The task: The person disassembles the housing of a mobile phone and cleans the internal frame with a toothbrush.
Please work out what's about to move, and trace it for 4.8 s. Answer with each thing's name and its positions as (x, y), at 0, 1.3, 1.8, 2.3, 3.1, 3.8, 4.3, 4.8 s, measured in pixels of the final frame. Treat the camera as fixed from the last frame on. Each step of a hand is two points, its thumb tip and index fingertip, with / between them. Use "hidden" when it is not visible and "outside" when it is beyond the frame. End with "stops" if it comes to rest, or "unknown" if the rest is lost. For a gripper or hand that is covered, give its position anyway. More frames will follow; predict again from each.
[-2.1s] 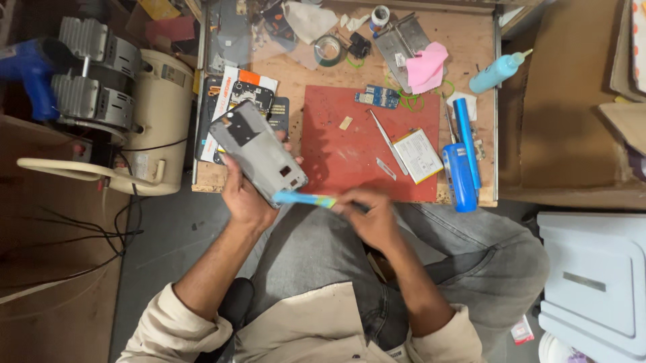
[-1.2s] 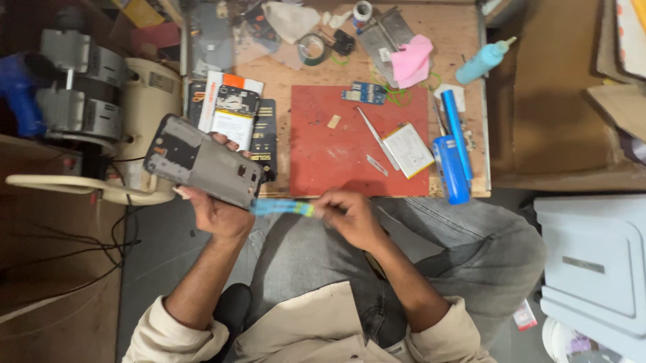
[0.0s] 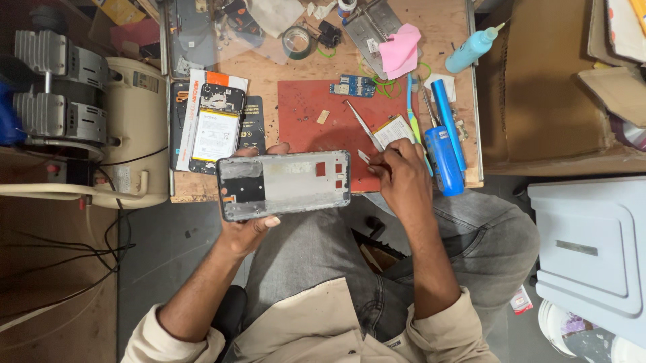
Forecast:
gray phone frame: (284, 184) (278, 195) (286, 197) (314, 195) (326, 201) (327, 202) (324, 201) (330, 200)
small metal blade: (367, 160) (363, 168) (373, 159) (376, 157) (326, 184) (342, 173) (320, 182) (363, 161)
left hand: (280, 223)/(254, 151) (259, 229)/(259, 146) (273, 236)/(264, 151) (323, 226)/(296, 175) (339, 225)/(316, 167) (339, 227)/(317, 171) (336, 228)/(316, 172) (341, 231)/(314, 179)
right hand: (372, 167)/(375, 161) (365, 172)/(363, 163) (373, 166)/(369, 143) (376, 158)/(379, 158) (332, 185)/(333, 177) (343, 173)/(344, 170) (328, 184)/(328, 179) (366, 161)/(366, 156)

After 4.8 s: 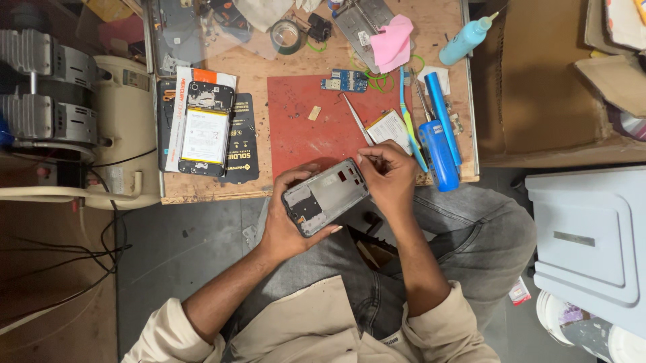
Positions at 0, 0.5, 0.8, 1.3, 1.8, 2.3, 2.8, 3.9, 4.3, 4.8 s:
gray phone frame: (325, 197) (326, 196) (325, 195) (319, 201) (320, 222) (315, 203) stops
small metal blade: (359, 154) (369, 151) (368, 148) (385, 146) (388, 137) (353, 161) (353, 166) (342, 172) (349, 169) (347, 166)
left hand: (337, 228)/(307, 176) (335, 224)/(304, 182) (334, 223)/(303, 181) (329, 235)/(284, 195) (329, 256)/(285, 220) (321, 230)/(295, 193) stops
right hand: (362, 155)/(361, 150) (367, 151)/(367, 149) (367, 150)/(366, 147) (390, 146)/(393, 140) (394, 137)/(395, 134) (353, 163)/(360, 153) (354, 164)/(360, 160) (341, 169)/(345, 168) (353, 166)/(355, 165) (348, 162)/(350, 161)

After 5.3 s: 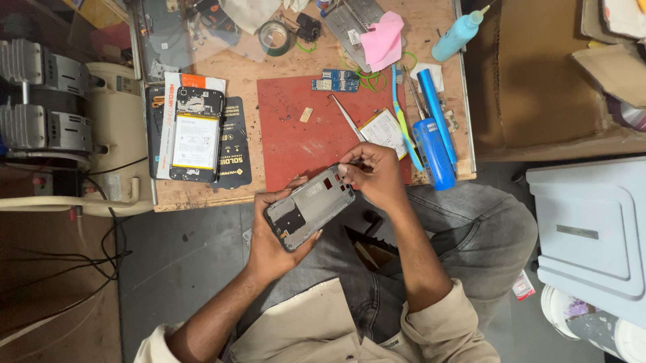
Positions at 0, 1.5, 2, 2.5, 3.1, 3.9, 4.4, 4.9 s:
small metal blade: (340, 165) (325, 178) (340, 172) (348, 177) (390, 246) (422, 157) (351, 178) (293, 196)
left hand: (319, 232)/(289, 197) (318, 232)/(291, 197) (320, 232)/(293, 195) (320, 231)/(292, 195) (312, 240)/(281, 195) (313, 247)/(279, 199) (319, 226)/(274, 181) (321, 234)/(291, 187)
right hand: (341, 166)/(343, 164) (329, 179)/(325, 165) (330, 174)/(331, 172) (338, 175)/(336, 179) (394, 249)/(388, 240) (422, 162)/(429, 157) (356, 179)/(353, 171) (300, 197)/(299, 189)

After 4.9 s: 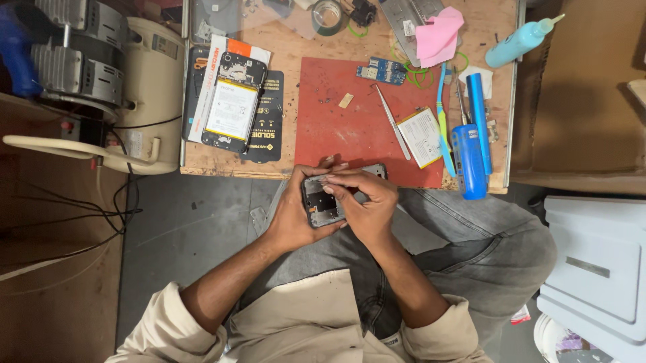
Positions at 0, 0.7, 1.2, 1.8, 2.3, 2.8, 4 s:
gray phone frame: (340, 196) (341, 197) (342, 198) (343, 198) (343, 199) (343, 198) (329, 239)
left hand: (345, 224)/(324, 173) (343, 224)/(331, 168) (345, 225)/(335, 169) (344, 225)/(335, 169) (344, 226)/(335, 170) (344, 226)/(335, 170) (325, 223)/(338, 194)
right hand: (331, 184)/(333, 176) (331, 183)/(334, 178) (333, 186)/(336, 183) (331, 189)/(336, 186) stops

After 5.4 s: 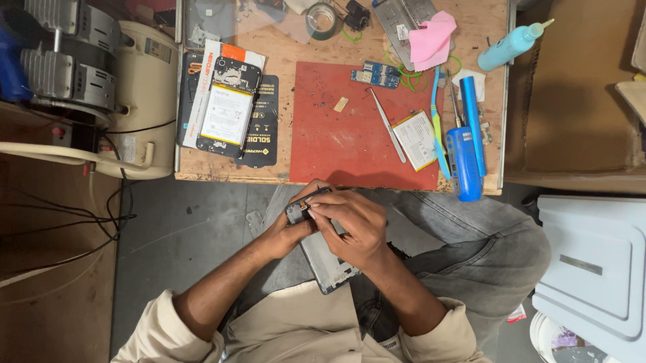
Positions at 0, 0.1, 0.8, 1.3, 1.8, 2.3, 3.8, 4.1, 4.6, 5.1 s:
small metal blade: (309, 208) (307, 208) (295, 220) (297, 219) (302, 211) (304, 207) (310, 205) (311, 206) (304, 211) (305, 209)
right hand: (313, 207)/(317, 205) (312, 208)/(316, 206) (299, 219)/(303, 216) (302, 218)/(306, 215) (308, 213)/(311, 210) (311, 209)/(313, 202) (315, 208)/(313, 205) (313, 208)/(312, 206) (311, 212)/(311, 208) (309, 212)/(308, 208)

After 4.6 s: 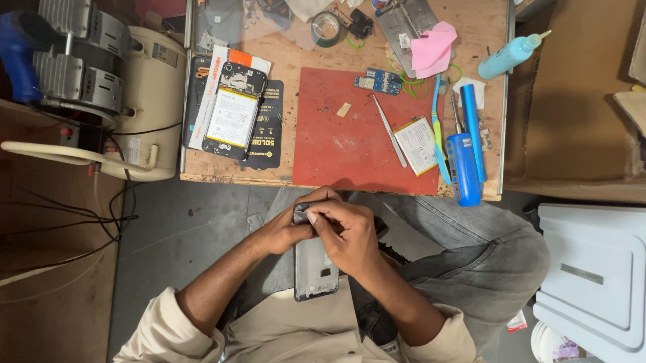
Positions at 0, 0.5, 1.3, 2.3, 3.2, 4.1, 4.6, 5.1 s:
small metal blade: (307, 212) (308, 209) (305, 214) (314, 208) stops

